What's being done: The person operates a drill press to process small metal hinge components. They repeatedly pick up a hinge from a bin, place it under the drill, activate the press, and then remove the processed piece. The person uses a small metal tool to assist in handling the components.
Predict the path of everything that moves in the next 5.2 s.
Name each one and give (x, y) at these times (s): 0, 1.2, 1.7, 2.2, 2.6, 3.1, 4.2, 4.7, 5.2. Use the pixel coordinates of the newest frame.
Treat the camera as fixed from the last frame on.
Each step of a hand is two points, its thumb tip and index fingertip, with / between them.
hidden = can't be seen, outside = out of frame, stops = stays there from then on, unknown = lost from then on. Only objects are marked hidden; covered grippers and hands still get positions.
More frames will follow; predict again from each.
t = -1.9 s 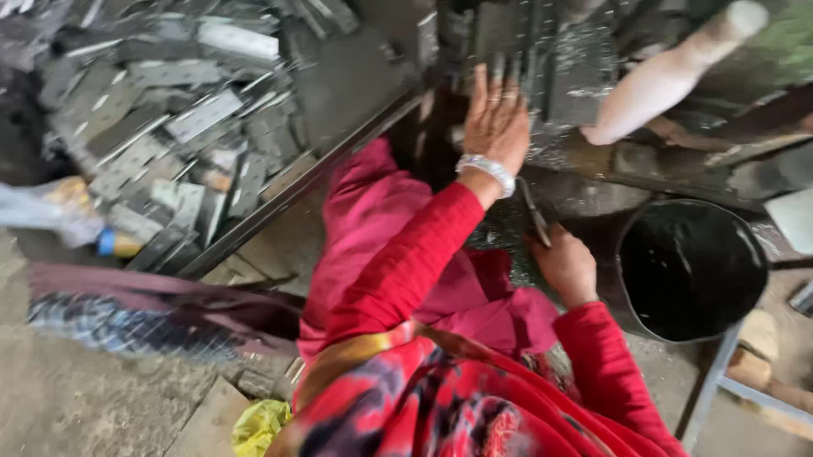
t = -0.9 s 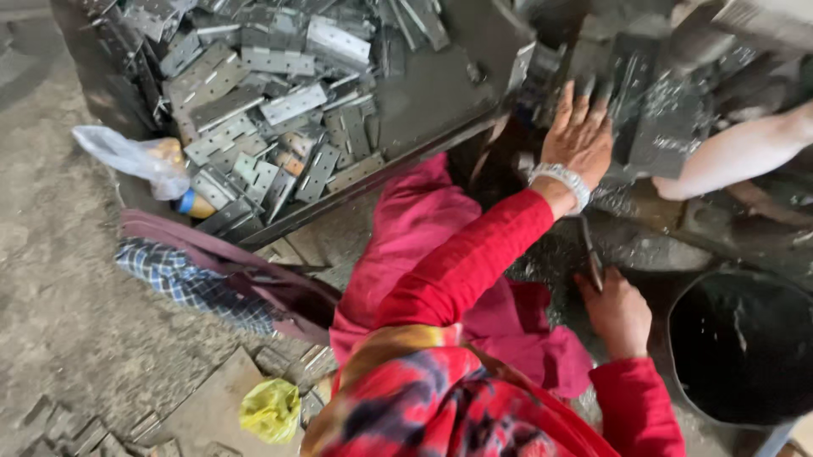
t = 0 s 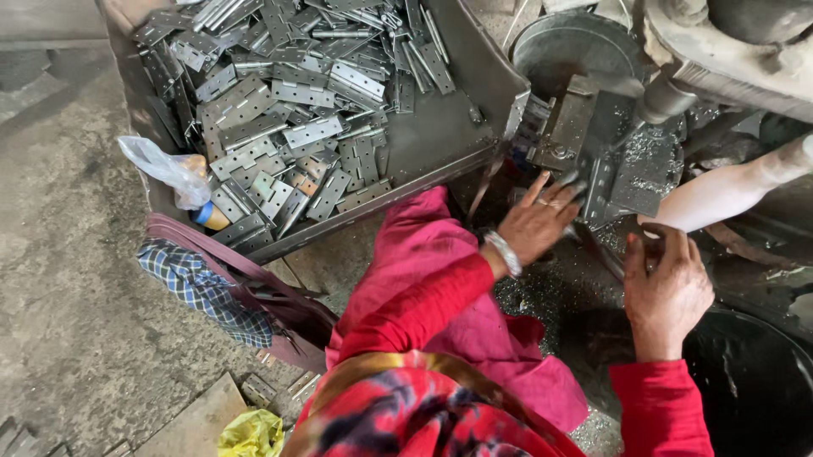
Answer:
bent metal drill press lever: (607, 256) (604, 244) (593, 278) (593, 293) (591, 282) (590, 279) (595, 277) (599, 262) (585, 260)
steel butt hinge: (592, 184) (594, 169) (606, 155) (606, 161) (610, 148) (604, 138) (607, 150) (606, 130) (542, 136)
left hand: (578, 225)/(575, 200) (593, 202)/(595, 171) (615, 183)/(603, 156) (602, 186)/(603, 156) (608, 185)/(601, 161) (608, 172)/(602, 148) (606, 175)/(606, 155) (606, 158)/(603, 136) (556, 156)/(561, 135)
right hand: (633, 237)/(654, 237) (625, 242)/(646, 247) (583, 291)/(610, 293) (578, 297)/(602, 299) (577, 305)/(599, 311) (580, 297)/(604, 302) (587, 294)/(614, 296) (589, 284)/(617, 291) (587, 284)/(611, 280)

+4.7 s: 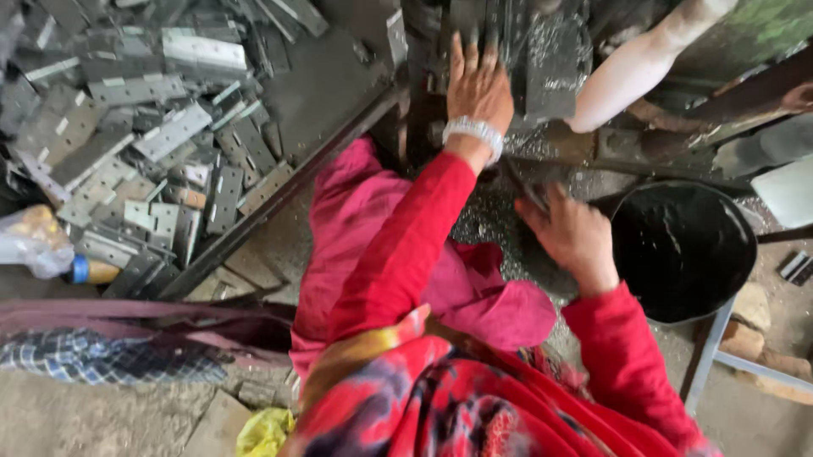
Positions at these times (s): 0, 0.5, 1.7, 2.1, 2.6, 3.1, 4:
bent metal drill press lever: (527, 188) (514, 189) (508, 172) (513, 179) (519, 179) (518, 179) (523, 185)
steel butt hinge: (495, 43) (428, 72) (249, 109) hidden hidden hidden hidden
steel butt hinge: hidden hidden hidden (265, 112) (260, 112) (269, 110) (282, 98)
left hand: (504, 75)/(495, 50) (449, 91)/(448, 65) (266, 120)/(259, 114) (284, 131)/(271, 114) (279, 141)/(271, 131) (276, 125)/(269, 112) (299, 113)/(285, 81)
right hand: (523, 213)/(551, 210) (521, 214)/(543, 201) (528, 175)/(545, 170) (528, 184)/(545, 174) (529, 188)/(548, 181) (529, 194)/(549, 186) (531, 199)/(547, 190)

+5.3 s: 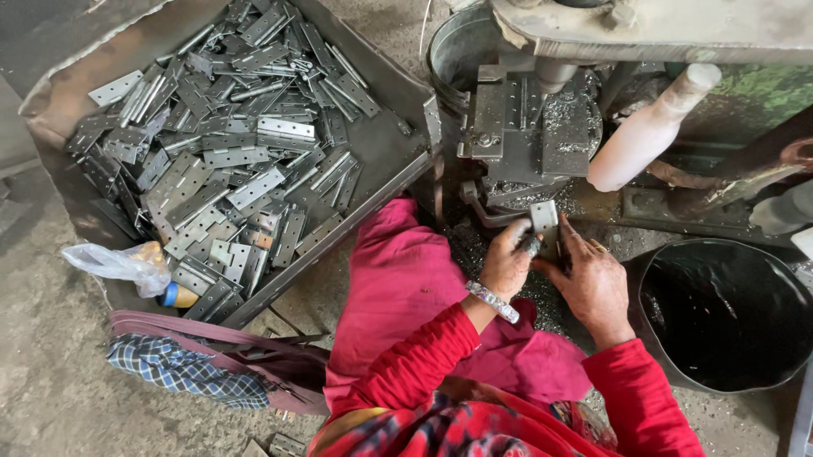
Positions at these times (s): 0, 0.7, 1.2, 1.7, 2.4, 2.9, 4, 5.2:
bent metal drill press lever: hidden (571, 276) (548, 246) (550, 226) (545, 229) (544, 226) (546, 245) (551, 259)
steel butt hinge: (545, 228) (542, 245) (515, 155) (528, 140) (520, 164) (519, 158) (519, 145) (524, 135)
left hand: (540, 245)/(543, 226) (522, 241)/(521, 228) (521, 178)/(517, 149) (542, 176)/(522, 151) (524, 200)/(521, 172) (518, 197)/(524, 175) (531, 173)/(509, 149) (526, 155)/(519, 142)
right hand: (538, 266)/(567, 217) (575, 251)/(576, 225) (562, 244)/(572, 233) (545, 236)/(567, 212) (542, 239)/(561, 219) (547, 239)/(567, 219) (543, 262)/(566, 248) (544, 281)/(567, 275)

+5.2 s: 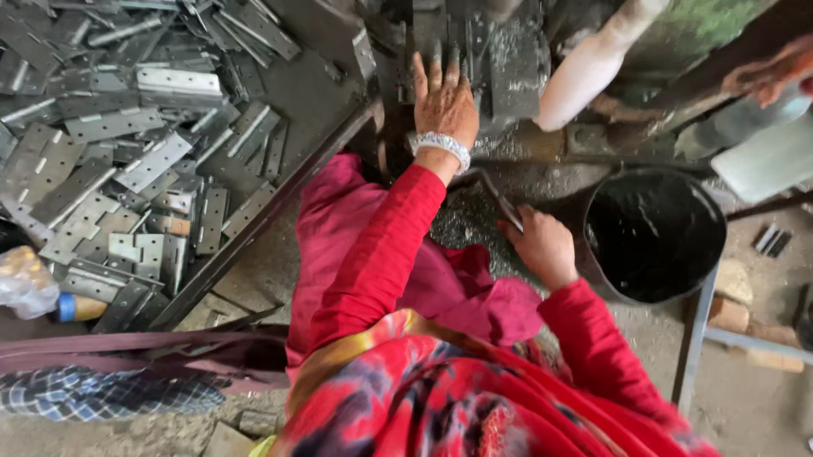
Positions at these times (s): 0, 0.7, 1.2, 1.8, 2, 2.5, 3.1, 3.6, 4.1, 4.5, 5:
bent metal drill press lever: (502, 203) (502, 199) (501, 209) (505, 186) (503, 183) (499, 175) (501, 187) (500, 194) (506, 192) (498, 190) (494, 182)
steel butt hinge: (464, 66) (464, 59) (464, 33) (463, 141) (478, 72) (467, 114) (467, 84) (466, 77) (472, 52) (466, 63) (468, 46)
left hand: (468, 91)/(459, 76) (465, 88)/(456, 74) (467, 66)/(463, 51) (459, 154)/(465, 141) (489, 103)/(491, 84) (471, 136)/(459, 100) (479, 102)/(457, 77) (477, 105)/(459, 80) (475, 84)/(466, 59) (469, 89)/(457, 69) (462, 81)/(455, 53)
right hand: (498, 227)/(519, 218) (504, 220)/(525, 214) (502, 221)/(521, 218) (516, 176)/(535, 168) (516, 177)/(534, 166) (513, 181)/(532, 176) (507, 203)/(526, 191) (501, 217)/(526, 211) (506, 219)/(530, 207) (498, 214)/(523, 207) (492, 216)/(521, 200)

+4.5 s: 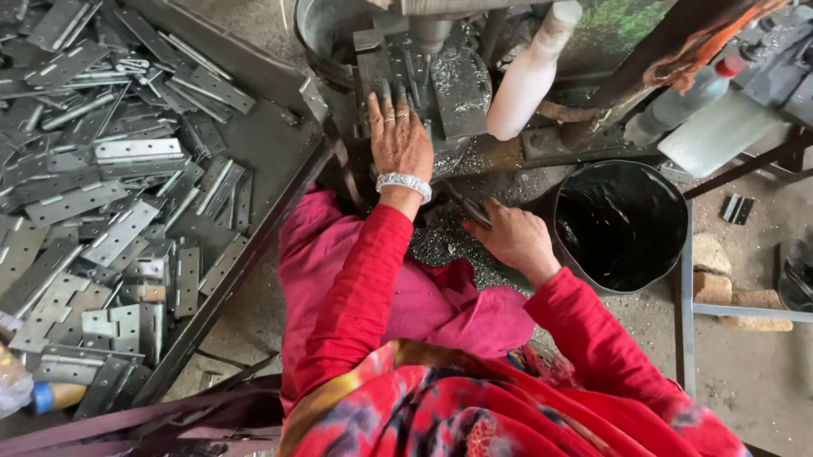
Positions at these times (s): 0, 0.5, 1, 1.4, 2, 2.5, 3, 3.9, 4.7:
bent metal drill press lever: (466, 206) (460, 199) (462, 191) (456, 210) (481, 217) (458, 192) (459, 187) (465, 193) (478, 216)
steel butt hinge: (410, 96) (414, 80) (414, 72) (387, 88) (409, 79) (225, 198) (232, 202) (247, 211) (247, 211)
steel butt hinge: (218, 185) (218, 185) (218, 185) (218, 185) (218, 185) (219, 187) (220, 189) (409, 139) (408, 106)
left hand: (419, 118)/(405, 102) (412, 111)/(401, 87) (409, 102)/(401, 80) (391, 106)/(382, 91) (415, 106)/(411, 88) (260, 186)/(222, 177) (249, 196)/(236, 186) (424, 147)/(413, 115) (431, 132)/(414, 107)
right hand: (470, 229)/(493, 218) (464, 232)/(489, 212) (466, 220)/(490, 207) (466, 236)/(483, 227) (485, 244)/(502, 235) (480, 177)/(494, 178) (481, 174)/(492, 175) (481, 188)/(491, 189) (477, 235)/(498, 230)

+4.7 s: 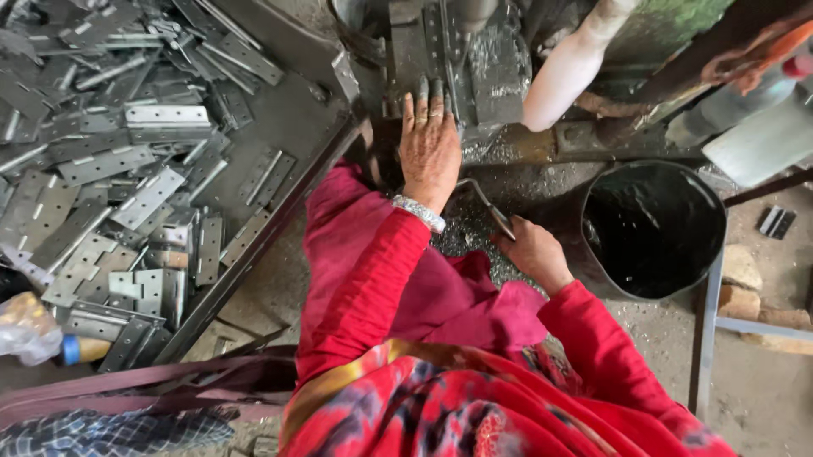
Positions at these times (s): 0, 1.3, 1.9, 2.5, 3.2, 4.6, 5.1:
bent metal drill press lever: (495, 213) (502, 217) (489, 199) (485, 186) (495, 215) (498, 213) (488, 196)
steel butt hinge: (445, 91) (449, 65) (464, 152) (445, 126) (442, 96) (428, 72) (235, 205)
left hand: (460, 122)/(445, 93) (459, 77)/(452, 65) (454, 150)/(461, 134) (470, 146)/(448, 107) (460, 125)/(442, 103) (463, 88)/(454, 71) (283, 196)/(243, 167)
right hand: (492, 233)/(514, 230) (497, 242)/(516, 235) (501, 185)/(521, 184) (496, 186)/(519, 173) (491, 238)/(512, 234) (495, 242)/(517, 236) (500, 176)/(518, 165)

